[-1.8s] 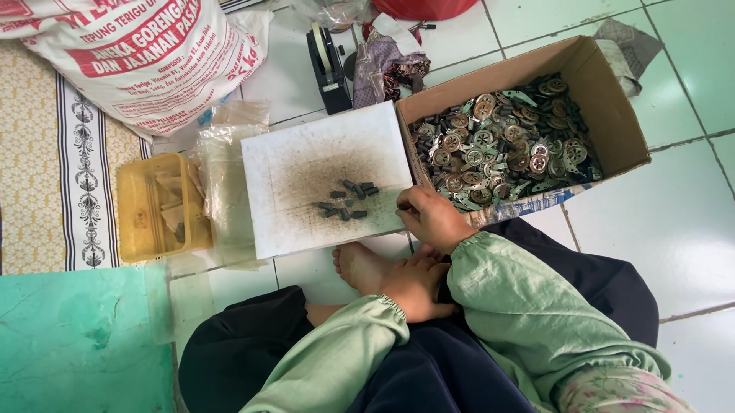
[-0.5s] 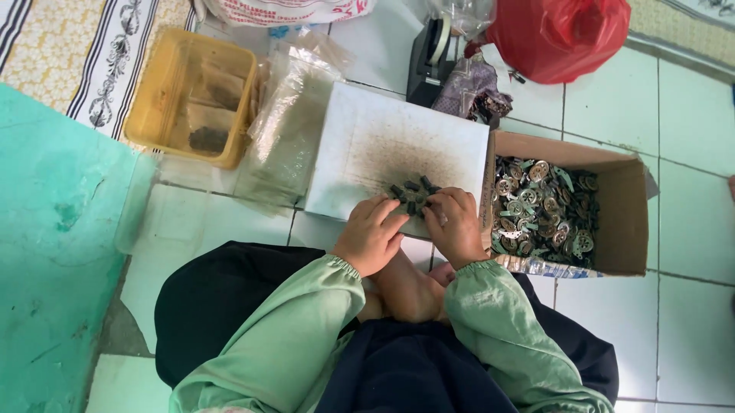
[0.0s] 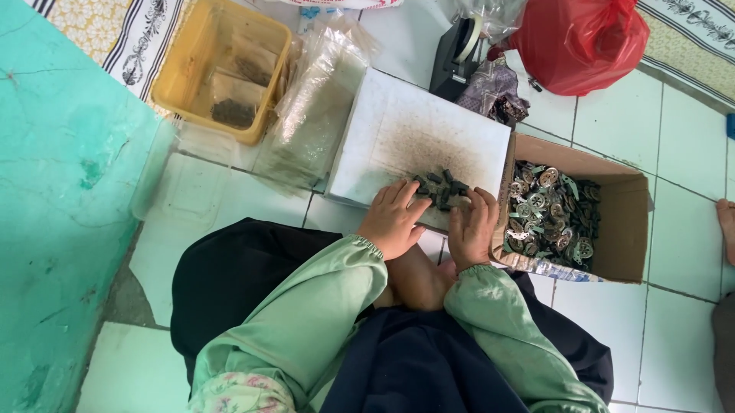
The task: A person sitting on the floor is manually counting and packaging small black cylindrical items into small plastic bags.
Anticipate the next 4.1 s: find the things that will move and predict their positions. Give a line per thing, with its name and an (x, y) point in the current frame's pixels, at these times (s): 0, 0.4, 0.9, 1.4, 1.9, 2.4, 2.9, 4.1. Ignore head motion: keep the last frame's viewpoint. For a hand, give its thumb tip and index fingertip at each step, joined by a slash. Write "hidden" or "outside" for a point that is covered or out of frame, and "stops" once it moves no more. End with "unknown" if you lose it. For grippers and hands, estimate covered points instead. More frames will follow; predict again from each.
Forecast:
small clear plastic bag: hidden hidden hidden hidden (300, 148) (405, 228) (433, 253) (433, 268)
left hand: (421, 228)/(427, 202) (292, 122)/(288, 102) (237, 113)/(247, 103) (243, 104)/(259, 92) (226, 103)/(238, 92) (381, 189)/(383, 175) (371, 238)/(380, 223) (374, 240)/(378, 231)
right hand: (455, 207)/(469, 189) (418, 187)/(422, 174) (295, 165)/(313, 146) (299, 153)/(307, 152) (312, 140)/(311, 145) (435, 237)/(427, 246) (466, 271)/(457, 263) (472, 292)/(461, 290)

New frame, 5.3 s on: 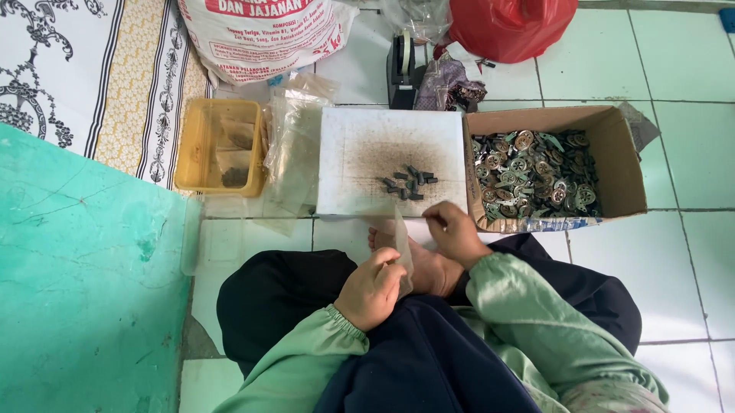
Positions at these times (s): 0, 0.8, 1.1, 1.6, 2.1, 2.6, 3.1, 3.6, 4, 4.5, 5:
small clear plastic bag: (401, 247) (370, 254) (373, 249) (378, 246) (356, 158) (352, 162) (357, 183) (379, 195) (378, 190) (367, 184) (367, 184)
small black cylinder: (431, 180) (433, 173) (417, 192) (377, 239) hidden hidden hidden hidden hidden hidden hidden
small black cylinder: hidden hidden (431, 179) (431, 179) (431, 179) (436, 183) (435, 174) (384, 185) (400, 177) hidden hidden
left hand: (397, 269)/(404, 270) (359, 256)/(379, 240) (359, 241)/(376, 222) (361, 237)/(381, 216) (331, 157)/(349, 123) (326, 160)/(341, 129) (342, 179)/(357, 153) (374, 194)/(394, 171) (370, 192)/(389, 170) (360, 187)/(375, 164) (358, 187)/(375, 166)
right hand: (429, 220)/(425, 215) (439, 175)/(436, 170) (382, 243)/(375, 239) (380, 240)/(376, 229) (446, 180)/(444, 170) (446, 188)/(439, 177) (441, 186)/(443, 177) (391, 196)/(388, 183) (402, 189)/(399, 173) (439, 191)/(441, 185) (432, 197)/(434, 192)

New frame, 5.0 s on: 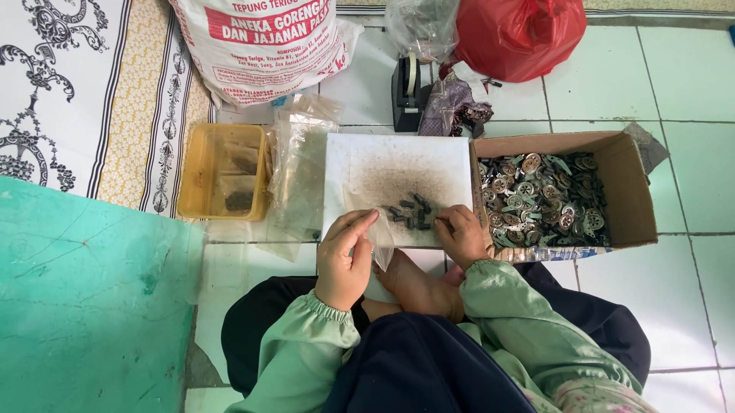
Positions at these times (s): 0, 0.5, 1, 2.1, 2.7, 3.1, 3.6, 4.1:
left hand: (361, 232)/(379, 212) (367, 237)/(384, 218) (371, 233)/(387, 216) (359, 237)/(380, 221) (368, 239)/(384, 225) (373, 240)/(388, 228) (378, 242)/(392, 230) (381, 243)/(397, 234)
right hand: (436, 222)/(438, 218) (435, 222)/(436, 219) (433, 223)/(434, 221) (430, 228)/(432, 222) (424, 233)/(430, 222) stops

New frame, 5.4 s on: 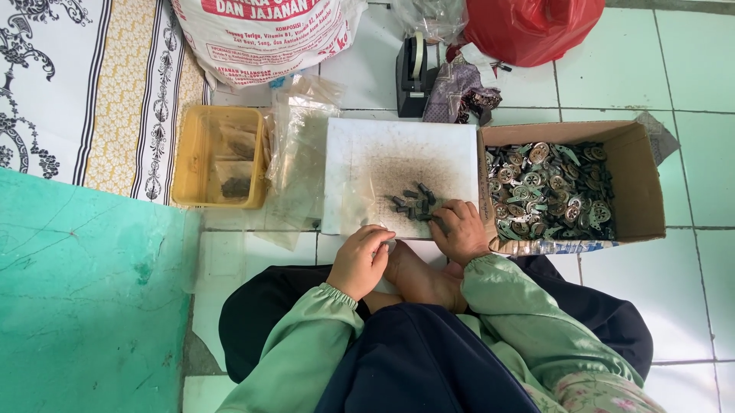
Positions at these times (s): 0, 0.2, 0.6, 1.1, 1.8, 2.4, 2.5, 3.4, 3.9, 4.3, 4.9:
small clear plastic bag: (365, 218) (365, 216) (366, 214) (368, 214) (371, 224) (380, 242) (381, 245) (387, 245) (383, 253) (388, 248) (391, 246)
small black cylinder: hidden hidden hidden hidden (427, 220) (412, 256) (408, 265) hidden hidden hidden hidden
left hand: (385, 246)/(396, 234) (384, 243)/(394, 232) (384, 237)/(392, 226) (379, 240)/(395, 231) (381, 256)/(393, 240) (380, 272)/(404, 255) (378, 273)/(402, 258) (380, 275)/(405, 259) (383, 288)/(416, 271) (384, 282)/(408, 273) (392, 276)/(408, 265)
right hand: (431, 223)/(436, 214) (431, 220)/(435, 213) (427, 217)/(434, 206) (423, 217)/(430, 211) (431, 225)/(429, 221) (407, 263)/(402, 266) (418, 266)/(412, 270) (394, 286)/(393, 282) (397, 301)/(401, 284) (393, 294)/(407, 284) (395, 300)/(415, 293)

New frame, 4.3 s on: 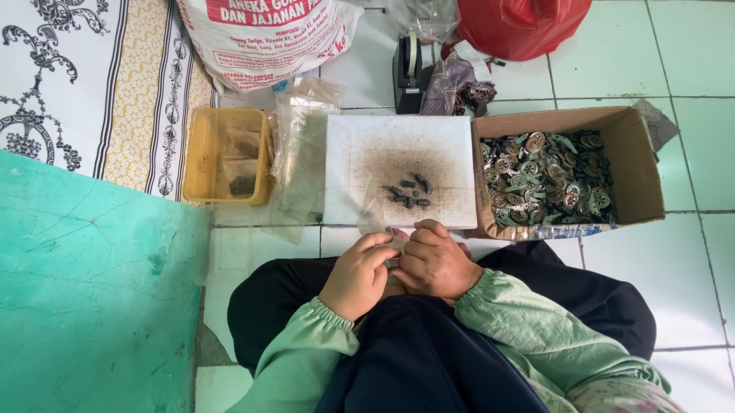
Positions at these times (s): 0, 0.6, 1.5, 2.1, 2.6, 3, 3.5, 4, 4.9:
left hand: (379, 260)/(402, 250) (387, 254)/(402, 244) (385, 256)/(397, 256) (371, 240)/(393, 224) (365, 247)/(386, 232) (366, 249)/(387, 232) (371, 253)/(391, 238) (368, 251)/(390, 236) (377, 250)/(397, 238)
right hand: (387, 270)/(401, 261) (389, 274)/(409, 270) (392, 276)/(409, 269) (457, 206)/(450, 190) (440, 190)/(442, 178) (426, 201)/(424, 188) (427, 194)/(427, 183) (428, 193)/(430, 183) (429, 197)/(431, 190)

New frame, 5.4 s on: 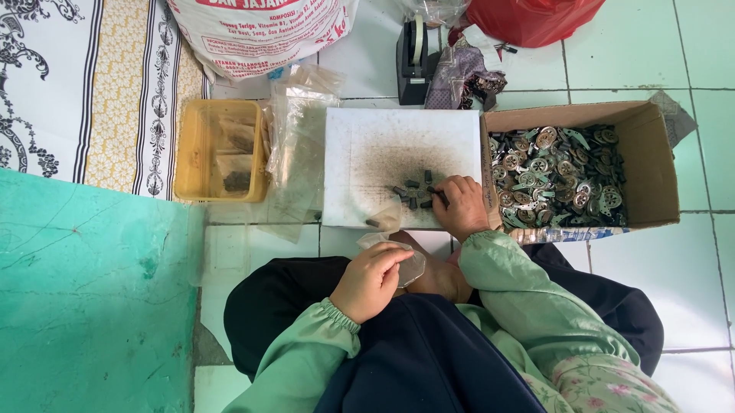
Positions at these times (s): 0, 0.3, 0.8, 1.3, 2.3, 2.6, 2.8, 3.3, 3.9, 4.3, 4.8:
small clear plastic bag: (393, 242) (396, 243) (393, 245) (390, 245) (385, 251) (384, 253) (373, 259) (361, 254) (359, 255) (366, 256) (372, 254)
small black cylinder: (440, 195) (441, 196) (443, 196) (406, 256) hidden hidden hidden (344, 283) (339, 283) (343, 282) hidden
small black cylinder: (425, 204) (425, 204) (425, 204) (425, 204) (425, 204) (425, 204) (425, 204) (425, 204) (432, 204) (413, 227) (387, 252)
left hand: (396, 263)/(417, 253) (398, 263)/(419, 254) (396, 266)/(416, 257) (390, 259)/(407, 251) (381, 265)/(393, 269) (380, 275)/(396, 262) (366, 269)/(385, 253) (341, 263)/(363, 242) (344, 263)/(365, 242) (352, 261)/(373, 242) (364, 263)/(385, 244)
right hand: (436, 197)/(438, 191) (436, 197)/(437, 192) (439, 196)/(441, 191) (415, 254)/(415, 247) (401, 274)/(404, 264) (402, 289)/(407, 278) (405, 294)/(399, 284) (451, 201)/(452, 194) (437, 208)/(440, 197) (419, 227)/(419, 218) (402, 245)/(397, 244)

